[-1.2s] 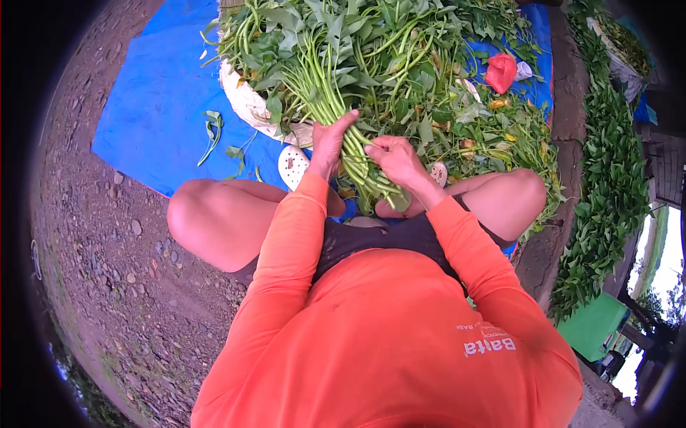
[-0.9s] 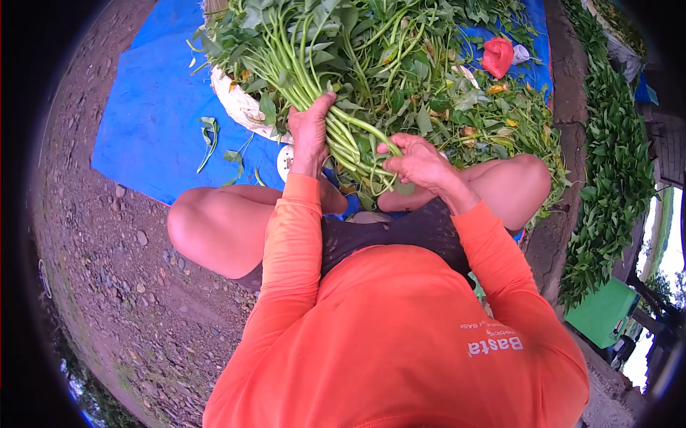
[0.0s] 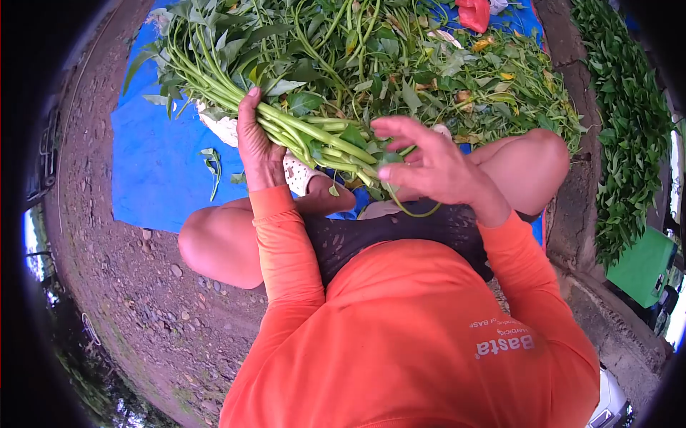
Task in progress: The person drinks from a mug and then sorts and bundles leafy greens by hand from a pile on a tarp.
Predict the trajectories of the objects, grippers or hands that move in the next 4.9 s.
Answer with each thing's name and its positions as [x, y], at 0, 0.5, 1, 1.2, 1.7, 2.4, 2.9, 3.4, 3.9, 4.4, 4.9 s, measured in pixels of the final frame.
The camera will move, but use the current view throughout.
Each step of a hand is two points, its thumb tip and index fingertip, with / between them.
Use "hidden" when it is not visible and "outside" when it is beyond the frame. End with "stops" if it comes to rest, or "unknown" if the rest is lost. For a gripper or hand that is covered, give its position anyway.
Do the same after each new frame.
bunch of water spinach: [241, 100] [227, 110] [223, 106] [221, 104] [243, 101] [270, 97] [260, 97] [208, 116] [219, 108] [243, 95] [262, 106]
green leaf with thin stalk: [388, 166] [484, 190] [372, 212] [482, 100] hidden hidden hidden hidden hidden hidden hidden
single long water spinach stem: hidden hidden hidden hidden hidden hidden hidden [288, 45] [292, 40] [361, 1] [312, 2]
left hand: [253, 92]/[260, 86] [233, 99]/[240, 95] [234, 99]/[242, 91] [237, 99]/[248, 91] [263, 99]/[274, 93] [301, 102]/[294, 92] [277, 101]/[285, 100] [227, 109]/[235, 109] [240, 103]/[246, 104] [268, 95]/[270, 97] [286, 103]/[292, 108]
right hand: [395, 162]/[390, 128] [472, 160]/[469, 157] [392, 198]/[389, 199] [489, 102]/[488, 89] [392, 181]/[395, 180] [283, 74]/[273, 68] [304, 110]/[289, 101] [441, 48]/[437, 34] [331, 68]/[337, 62] [395, 14]/[389, 21] [377, 24]/[373, 16]

